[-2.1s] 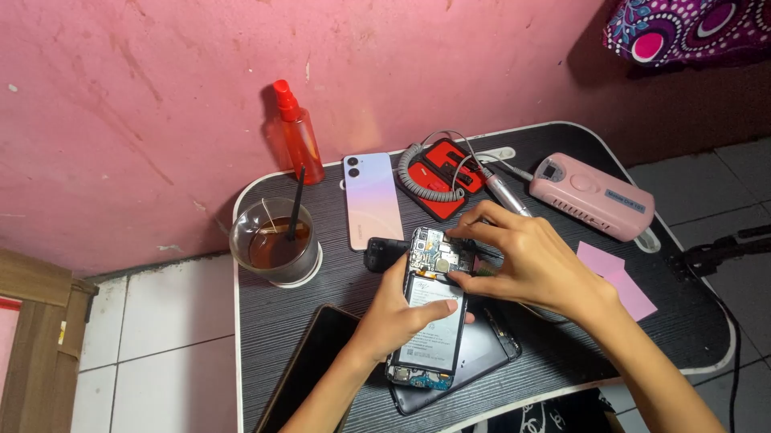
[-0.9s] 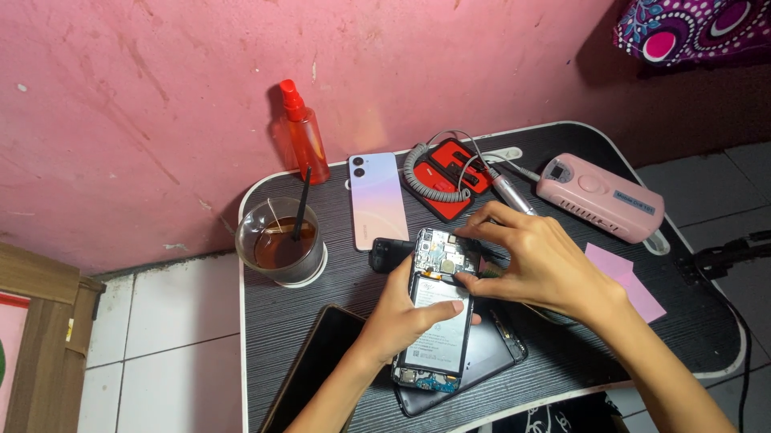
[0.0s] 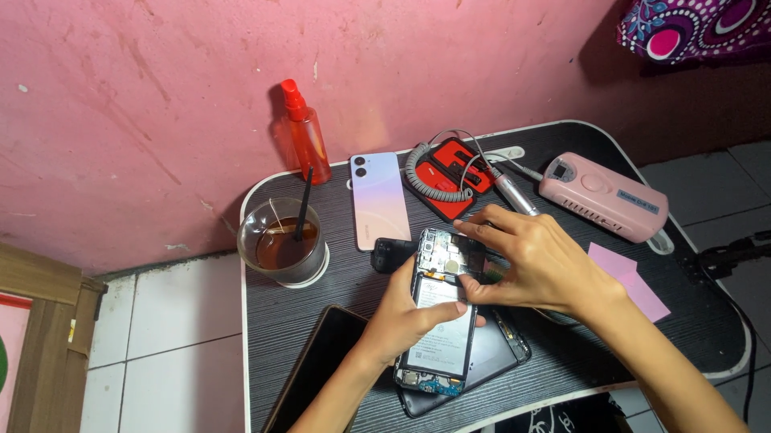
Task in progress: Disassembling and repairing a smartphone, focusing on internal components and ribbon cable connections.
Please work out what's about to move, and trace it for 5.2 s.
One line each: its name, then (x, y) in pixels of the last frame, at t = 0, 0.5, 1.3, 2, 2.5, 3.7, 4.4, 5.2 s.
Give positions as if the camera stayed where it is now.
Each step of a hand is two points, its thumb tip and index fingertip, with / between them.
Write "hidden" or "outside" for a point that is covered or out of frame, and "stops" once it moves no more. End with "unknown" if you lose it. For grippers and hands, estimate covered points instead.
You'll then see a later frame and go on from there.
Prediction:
opened smartphone chassis: (440, 313) (441, 313) (440, 314) (441, 315) (441, 318) (411, 294) (413, 298) (422, 303)
phone motherboard: (452, 255) (453, 255) (452, 258) (459, 260) (464, 262) (497, 236) (467, 242) (473, 237)
phone battery with white label: (440, 327) (441, 327) (440, 329) (441, 330) (441, 333) (411, 306) (414, 310) (422, 315)
left hand: (468, 306)/(459, 263) (469, 306)/(461, 260) (468, 306)/(460, 267) (468, 306)/(460, 266) (470, 311)/(464, 264) (460, 291)/(439, 242) (463, 295)/(442, 250) (466, 305)/(450, 262)
right hand: (466, 279)/(457, 226) (466, 277)/(458, 227) (469, 282)/(460, 237) (470, 288)/(469, 252) (473, 285)/(468, 261) (508, 229)/(511, 223) (463, 238)/(468, 225) (477, 230)/(474, 213)

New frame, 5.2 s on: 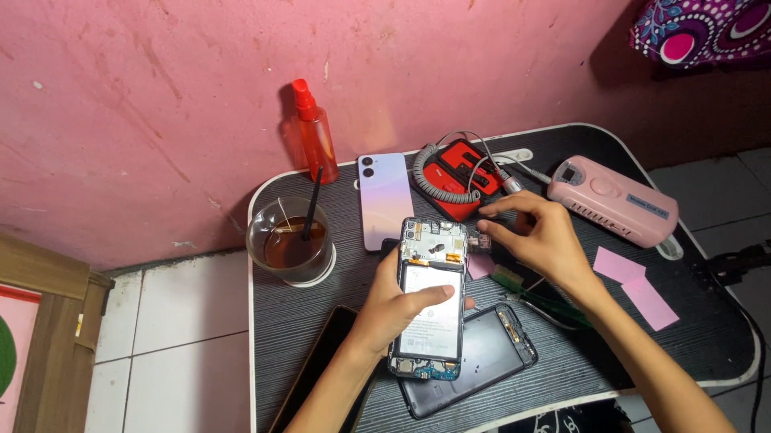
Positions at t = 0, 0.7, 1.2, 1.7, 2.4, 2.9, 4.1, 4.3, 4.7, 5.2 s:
opened smartphone chassis: (429, 300) (435, 307) (438, 304) (437, 303) (441, 303) (449, 310) stops
phone battery with white label: (429, 312) (436, 318) (437, 318) (434, 316) (439, 316) (444, 328) stops
thin black pry tool: hidden hidden hidden hidden hidden hidden (524, 212) (554, 226) (550, 222) hidden
left hand: (473, 302)/(457, 259) (464, 296)/(452, 257) (466, 299)/(458, 258) (464, 297)/(456, 259) (470, 297)/(461, 258) (474, 313)/(468, 266) (479, 314)/(477, 266) (476, 309)/(470, 266) stops
right hand: (483, 229)/(481, 212) (453, 265)/(445, 252) (497, 211)/(498, 208) (480, 236)/(487, 231) (493, 224)/(498, 216) (491, 232)/(489, 227) (504, 212)/(512, 177) (561, 187)/(535, 162) (531, 225)/(512, 193) (461, 241)/(439, 215)

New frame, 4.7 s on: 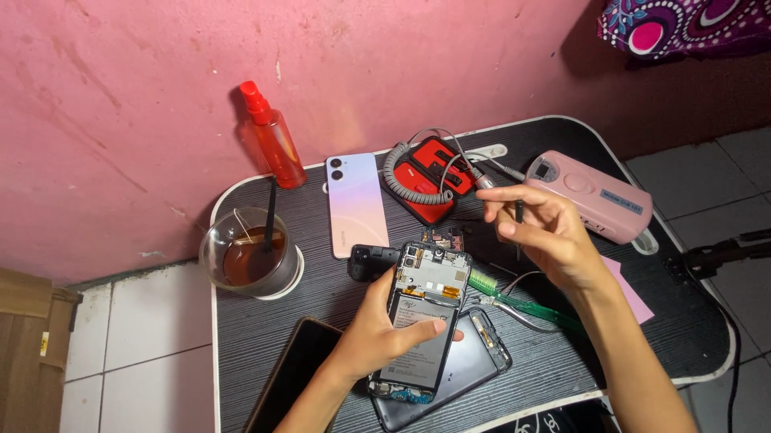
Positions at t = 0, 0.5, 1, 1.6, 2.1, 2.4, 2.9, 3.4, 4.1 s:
opened smartphone chassis: (420, 324) (416, 323) (413, 322) (412, 322) (395, 305) (382, 294) (380, 297) (380, 295) (390, 305)
phone battery with white label: (417, 343) (413, 341) (411, 338) (410, 336) (394, 321) (382, 308) (380, 310) (380, 310) (389, 319)
thin black pry tool: (519, 226) hidden hidden hidden (470, 180) (484, 190) (464, 222) (445, 254) (466, 218)
left hand: (447, 323)/(442, 276) (446, 322)/(440, 274) (443, 318)/(433, 270) (441, 318)/(434, 270) (419, 300)/(411, 259) (425, 295)/(408, 254) (425, 296)/(410, 256) (425, 299)/(409, 256) (434, 316)/(422, 269)
right hand: (500, 230)/(481, 196) (423, 252)/(401, 224) (417, 257)/(405, 249) (417, 258)/(416, 255) (435, 214)/(440, 204) (458, 217)/(452, 202) (436, 280)/(439, 272) (432, 281)/(433, 272) (435, 230)/(427, 221)

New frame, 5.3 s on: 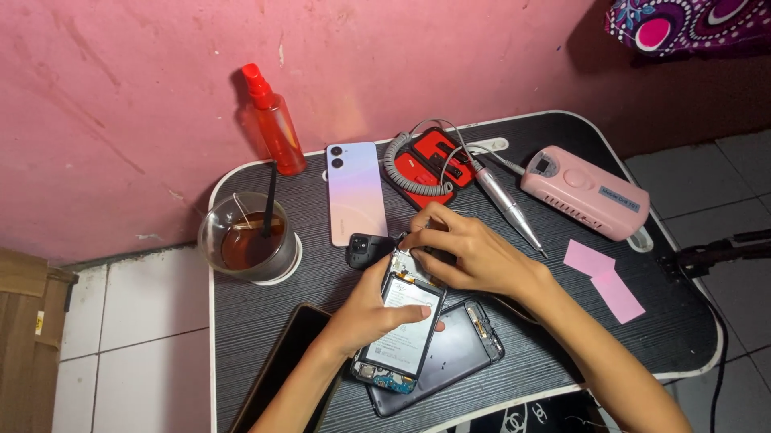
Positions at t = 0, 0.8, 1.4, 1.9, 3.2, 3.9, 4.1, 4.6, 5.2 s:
opened smartphone chassis: (401, 316) (402, 317) (400, 313) (390, 299) (412, 278) (406, 266) (404, 267) (391, 273) (394, 275)
phone battery with white label: (401, 326) (402, 328) (399, 327) (388, 312) (416, 294) (411, 286) (408, 289) (395, 286) (398, 291)
left hand: (429, 312)/(426, 262) (431, 315)/(430, 271) (424, 309)/(425, 263) (415, 299)/(411, 255) (462, 257)/(427, 231) (416, 281)/(409, 236) (412, 286)/(404, 236) (340, 223)/(400, 222) (353, 232)/(408, 230)
right hand: (416, 253)/(409, 250) (416, 256)/(406, 251) (424, 256)/(423, 260) (445, 204)/(439, 186) (437, 204)/(414, 202) (416, 263)/(404, 251) (413, 269)/(397, 252) (402, 328)/(384, 249) (407, 340)/(390, 250)

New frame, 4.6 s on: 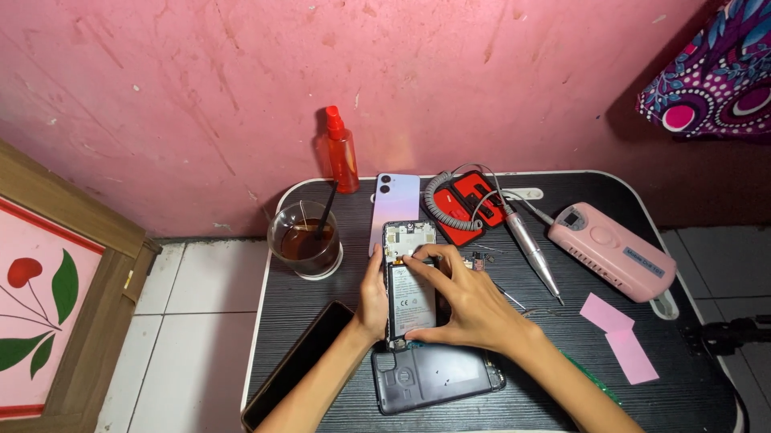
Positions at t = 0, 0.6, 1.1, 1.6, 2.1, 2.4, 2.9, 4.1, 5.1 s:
opened smartphone chassis: (412, 286) (414, 289) (410, 287) (402, 279) (386, 270) (381, 268) (383, 267) (379, 257) (403, 271)
phone battery with white label: (413, 298) (415, 304) (411, 299) (403, 290) (388, 282) (382, 280) (383, 278) (377, 262) (406, 285)
black ribbon cable: hidden hidden hidden hidden (505, 287) (505, 287) (505, 287) (505, 287) (469, 272)
left hand: (376, 236)/(427, 245) (386, 247)/(433, 253) (384, 241)/(428, 243) (368, 237)/(419, 236) (354, 228)/(411, 237) (353, 224)/(408, 235) (353, 224)/(408, 237) (363, 214)/(407, 227) (360, 234)/(425, 236)
right hand: (412, 333)/(408, 264) (415, 346)/(413, 266) (421, 346)/(411, 265) (430, 321)/(428, 246) (504, 244)/(493, 224) (499, 256)/(497, 243) (501, 265)/(501, 256) (497, 332)/(492, 326) (486, 290)/(481, 278)

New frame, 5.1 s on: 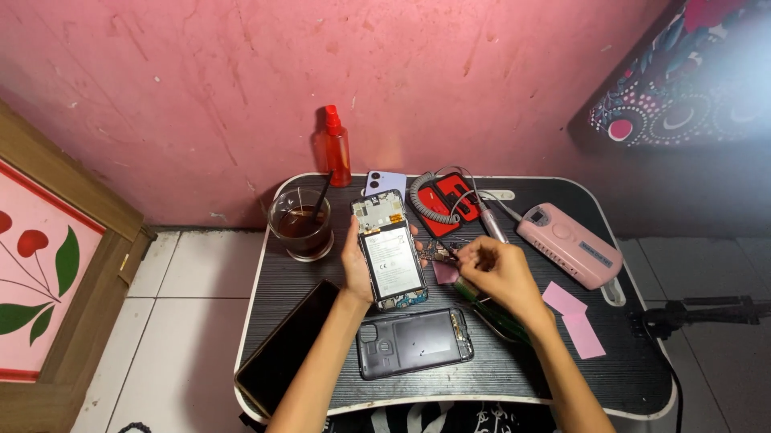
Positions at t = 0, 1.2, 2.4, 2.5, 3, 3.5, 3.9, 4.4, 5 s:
opened smartphone chassis: (390, 250) (414, 268) (416, 271) (416, 271) (414, 272) (413, 272) (410, 270) (410, 268) (405, 266)
phone battery with white label: (393, 262) (414, 282) stops
black ribbon cable: (448, 254) (439, 231) (438, 232) (438, 231) (440, 228) (438, 230) (439, 230) hidden hidden
left hand: (354, 216)/(411, 220) (439, 266)/(428, 247) (442, 268)/(432, 253) (437, 261)/(435, 259) (391, 220)/(444, 253) (392, 223)/(443, 253) (384, 223)/(435, 249) (386, 213)/(427, 232) (383, 222)/(393, 220)
right hand: (462, 270)/(459, 260) (438, 234)/(441, 227) (434, 237)/(439, 234) (434, 238)/(440, 236) (431, 236)/(433, 232) (445, 225)/(442, 219) (448, 229)/(430, 226) (410, 275)/(409, 242) (418, 278)/(418, 251)

